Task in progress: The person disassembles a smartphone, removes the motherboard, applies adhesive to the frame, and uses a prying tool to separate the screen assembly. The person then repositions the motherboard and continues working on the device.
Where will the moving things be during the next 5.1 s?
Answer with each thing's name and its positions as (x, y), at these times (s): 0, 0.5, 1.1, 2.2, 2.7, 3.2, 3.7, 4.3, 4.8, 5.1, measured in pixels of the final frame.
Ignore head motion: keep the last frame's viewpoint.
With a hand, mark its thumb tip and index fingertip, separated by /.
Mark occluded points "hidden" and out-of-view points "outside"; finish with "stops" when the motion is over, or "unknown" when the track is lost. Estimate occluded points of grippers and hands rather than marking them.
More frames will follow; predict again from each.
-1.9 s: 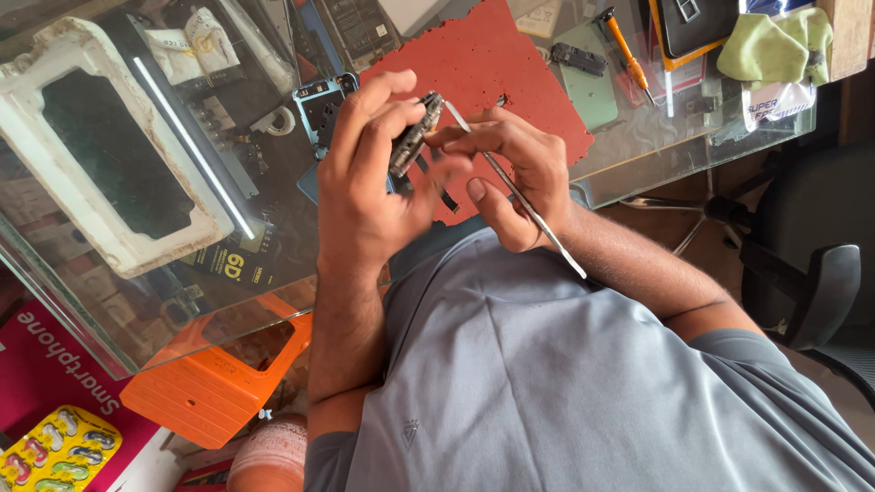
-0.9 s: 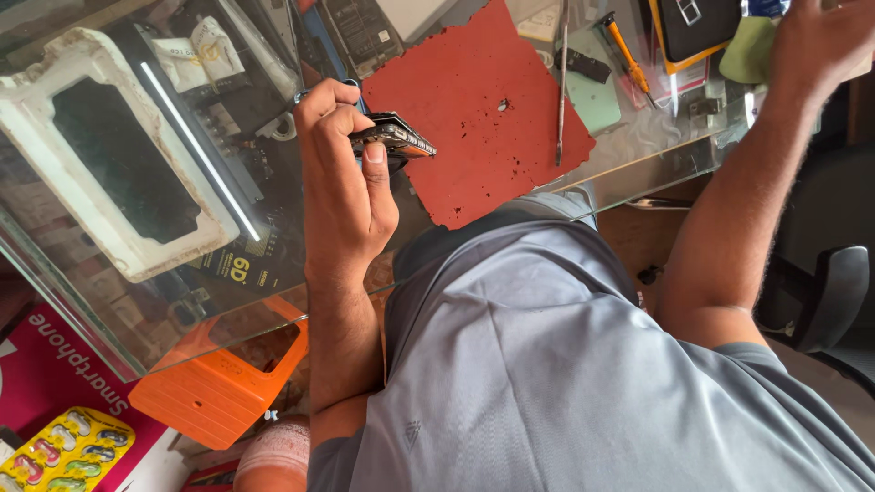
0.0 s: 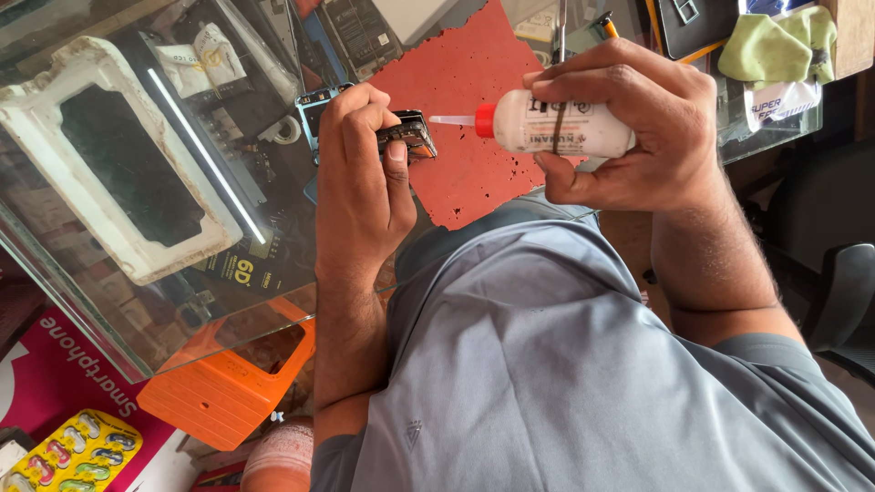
smartphone frame body: (403, 137) (401, 137) (393, 139) (431, 123) (425, 114) (419, 113) (404, 124) (378, 148) (377, 174) (367, 190)
white-backed screen panel with ribbon cable: (406, 116) (403, 117) (396, 120) (439, 107) (425, 90) (408, 79) (404, 72) (407, 75) (449, 66) (473, 50)
white squeeze bottle with red cap: (554, 123) (526, 127) (542, 135) hidden hidden hidden hidden hidden hidden hidden
left hand: (400, 135)/(388, 98) (392, 133)/(381, 120) (379, 140)/(372, 118) (427, 130)/(427, 113) (479, 112)/(421, 93) (456, 102)/(416, 87) (444, 106)/(399, 101) (407, 140)/(356, 133) (410, 187)/(360, 187) (391, 207)/(347, 209)
right hand: (539, 135)/(548, 81) (516, 147)/(515, 98) (537, 151)/(538, 108) unknown

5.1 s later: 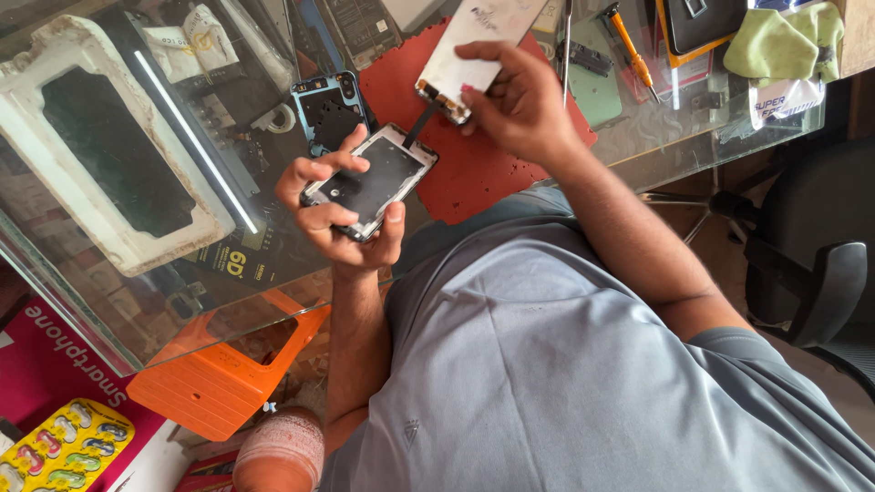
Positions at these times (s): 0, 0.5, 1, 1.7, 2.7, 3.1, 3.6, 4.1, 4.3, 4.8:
smartphone frame body: (369, 182) (360, 198) (337, 231) (262, 307) (424, 127) stops
white-backed screen panel with ribbon cable: (481, 41) (550, 2) (415, 101) (251, 159) stops
thin metal spudger: (567, 61) (567, 61) (567, 61) (567, 61) (595, 40) (601, 45) stops
white squeeze bottle with red cap: hidden hidden outside outside hidden hidden (871, 11) (545, 91) (504, 77) (471, 70)
left hand: (394, 201)/(348, 201) (329, 218)/(294, 174) (297, 216)/(290, 166) (202, 300)/(212, 244) (419, 82)/(402, 53) (416, 91)/(409, 72) (411, 87)/(409, 79) stops
right hand: (463, 97)/(459, 50) (559, 12)/outside (444, 147)/(439, 41) (339, 218)/(310, 185) (596, 80)/(608, 76) outside outside (528, 115)/(543, 58) (491, 101)/(498, 44) (470, 96)/(469, 37)

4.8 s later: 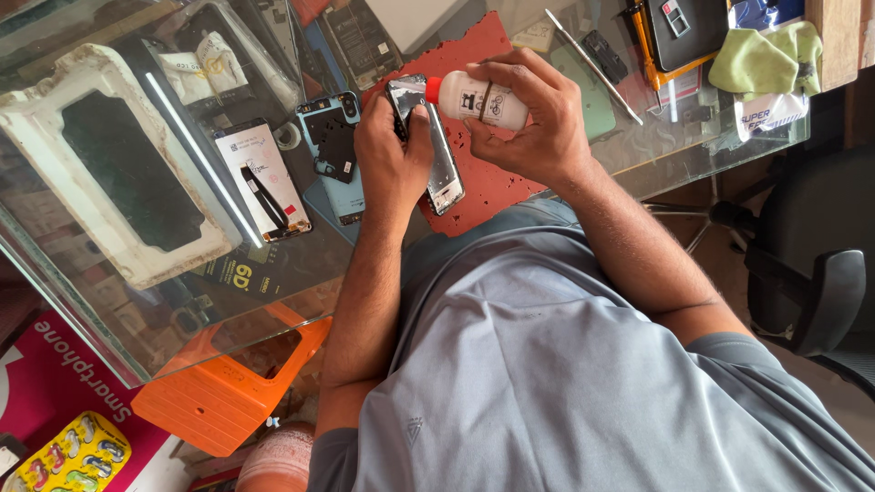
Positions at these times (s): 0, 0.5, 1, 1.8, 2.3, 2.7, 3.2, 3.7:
smartphone frame body: (429, 145) (429, 143) (428, 142) (427, 141) (417, 124) stops
white squeeze bottle with red cap: (479, 101) (503, 97) (522, 120) (515, 131) (551, 199) (524, 213) (540, 184) (541, 179)
left hand: (419, 107)/(417, 106) (422, 107)/(417, 103) (421, 105)/(417, 98) (418, 106)/(407, 70) (407, 99)/(394, 62) (408, 108)/(389, 67) stops
right hand: (474, 118)/(474, 65) (495, 115)/(501, 68) (512, 134)/(518, 92) (507, 148)/(510, 104) (539, 216)/(540, 177) (515, 226)/(516, 184) (528, 201)/(536, 161) (525, 202)/(533, 163)

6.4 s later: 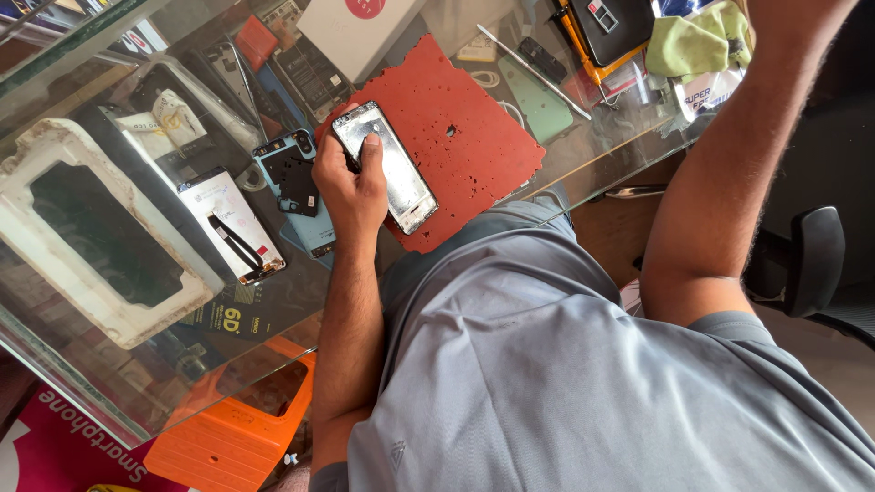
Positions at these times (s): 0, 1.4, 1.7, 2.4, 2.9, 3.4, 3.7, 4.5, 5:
blue-handled pry tool: hidden hidden (465, 81) (410, 105) (409, 104) (422, 127) (459, 186) (454, 174) (468, 202)
left hand: (371, 137)/(358, 108) (368, 141)/(357, 113) (369, 137)/(358, 114) (367, 135)/(364, 123) (369, 135)/(366, 123) (366, 135)/(364, 125) (364, 132)/(359, 120) (368, 131)/(363, 120) (362, 131)/(354, 111)

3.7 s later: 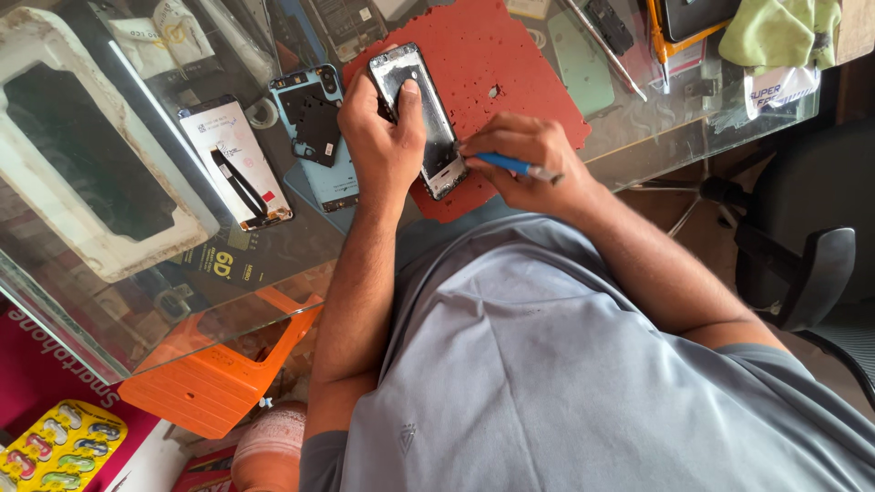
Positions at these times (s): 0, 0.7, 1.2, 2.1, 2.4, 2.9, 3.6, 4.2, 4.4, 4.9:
smartphone frame body: (418, 120) (422, 118) (419, 118) (427, 120) (426, 117) (424, 116) (419, 115) (422, 113) (394, 98) (413, 142)
blue-handled pry tool: (507, 163) (503, 149) (515, 182) (484, 95) (505, 146) (515, 180) (511, 176) (531, 177) (545, 139) (503, 120)
left hand: (408, 83)/(405, 67) (414, 82)/(409, 68) (408, 81)/(403, 56) (417, 80)/(413, 61) (415, 79)/(410, 54) (413, 79)/(406, 49) (409, 79)/(403, 48) (409, 75)/(403, 43) (378, 88)/(330, 57) (406, 129)/(363, 122)
right hand: (469, 157)/(465, 145) (467, 145)/(464, 134) (476, 179)/(473, 167) (448, 92)/(448, 82) (467, 149)/(468, 135) (479, 176)/(474, 164) (476, 165)/(469, 154) (489, 178)/(487, 167) (505, 134)/(506, 119) (468, 116)/(467, 97)

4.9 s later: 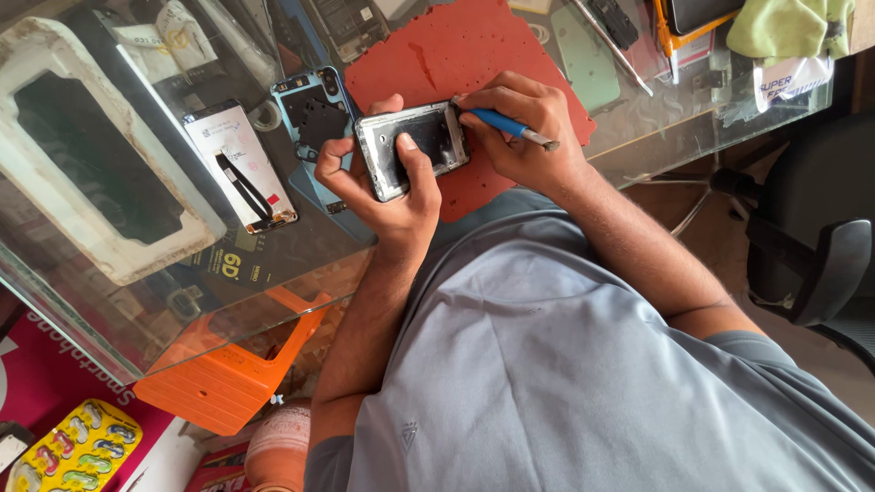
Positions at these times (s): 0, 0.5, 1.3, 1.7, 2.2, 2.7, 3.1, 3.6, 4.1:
smartphone frame body: (412, 149) (410, 151) (408, 154) (406, 148) (403, 135) (398, 122) (391, 119) (407, 149) (415, 165)
blue-handled pry tool: (502, 123) (500, 132) (498, 109) (502, 108) (500, 115) (498, 120) (502, 125) (547, 119) (528, 149)
left hand: (404, 136)/(360, 132) (401, 140)/(355, 140) (390, 143)/(346, 140) (391, 139)/(348, 134) (391, 124)/(342, 110) (384, 106)/(339, 88) (374, 104)/(327, 84) (396, 142)/(326, 123) (414, 177)/(372, 152)
right hand: (467, 120)/(464, 101) (468, 133)/(465, 120) (464, 112)/(462, 101) (470, 112)/(466, 103) (477, 116)/(464, 106) (473, 116)/(453, 107) (460, 116)/(455, 102) (513, 111)/(500, 97) (512, 146)/(506, 115)

